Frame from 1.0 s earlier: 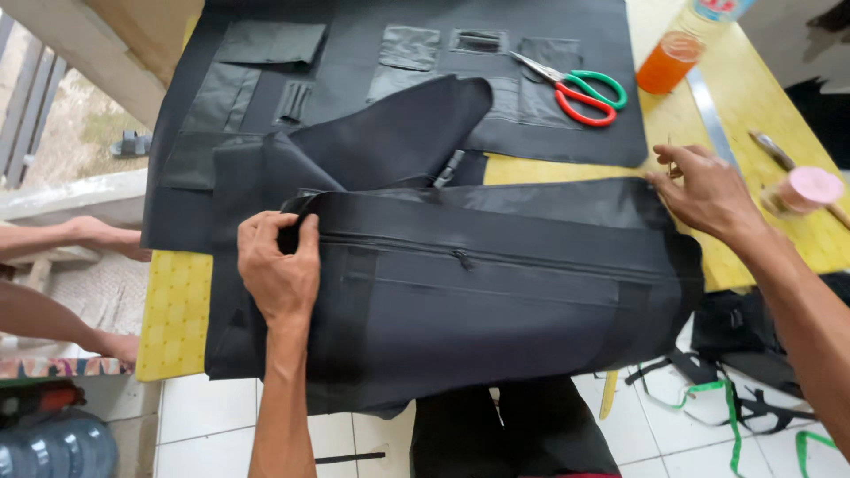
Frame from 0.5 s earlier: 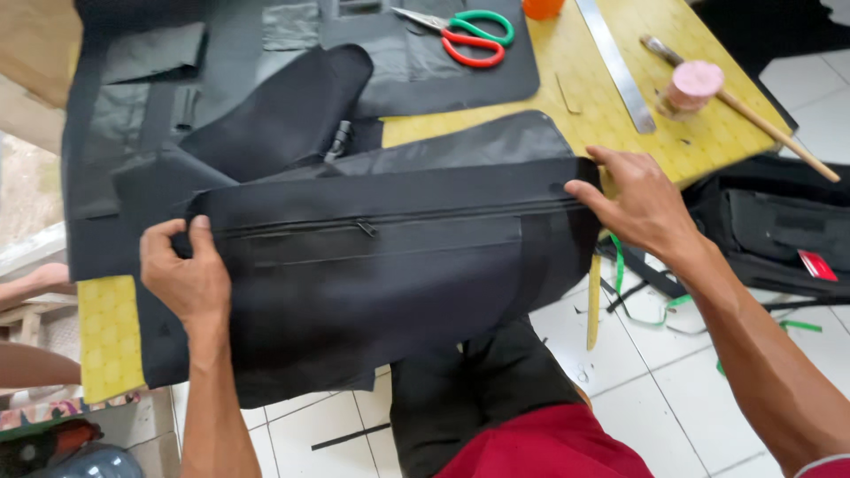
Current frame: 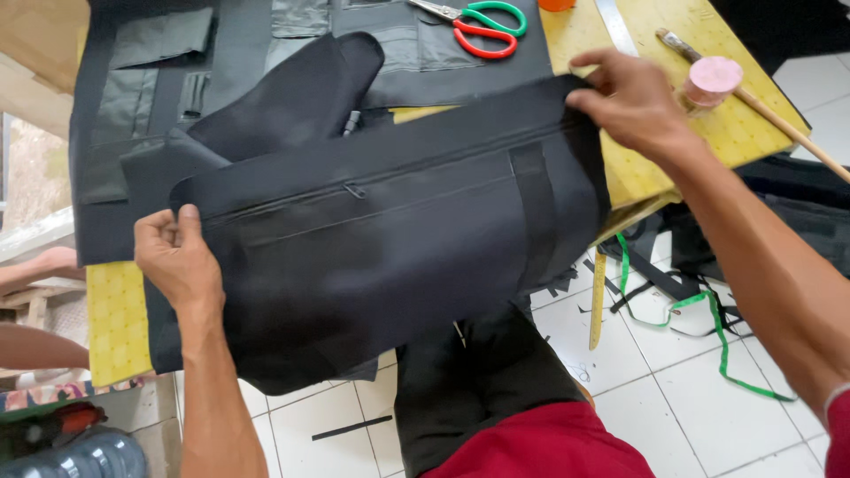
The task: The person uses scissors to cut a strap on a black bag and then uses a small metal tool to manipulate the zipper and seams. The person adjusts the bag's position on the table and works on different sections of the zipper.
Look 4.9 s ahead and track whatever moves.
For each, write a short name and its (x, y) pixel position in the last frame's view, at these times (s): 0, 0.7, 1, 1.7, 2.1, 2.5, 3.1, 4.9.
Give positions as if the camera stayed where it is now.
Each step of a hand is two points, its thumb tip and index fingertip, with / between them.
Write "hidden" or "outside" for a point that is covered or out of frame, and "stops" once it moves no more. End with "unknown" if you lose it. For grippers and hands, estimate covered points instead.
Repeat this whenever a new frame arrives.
black zippered bag panel: (392, 239) (395, 239) (392, 235) (398, 356) (504, 398) (490, 386) (468, 384) (441, 397)
black fabric panel with square patches and buckle strap: (266, 122) (266, 122) (266, 122) (266, 122) (266, 122) (266, 122) (266, 122) (244, 325)
left hand: (186, 216)/(180, 227) (177, 216)/(178, 230) (173, 217)/(172, 230) (136, 423)/(139, 447) (338, 440)/(334, 451) (345, 426)/(345, 432) (279, 400)/(251, 392) outside
right hand: (572, 104)/(574, 71) (447, 161)/(439, 114) (449, 165)/(454, 125) (594, 326)/(578, 317) (556, 340)/(551, 324) (531, 339)/(521, 333) (513, 342)/(495, 306) (323, 46)/(346, 16)

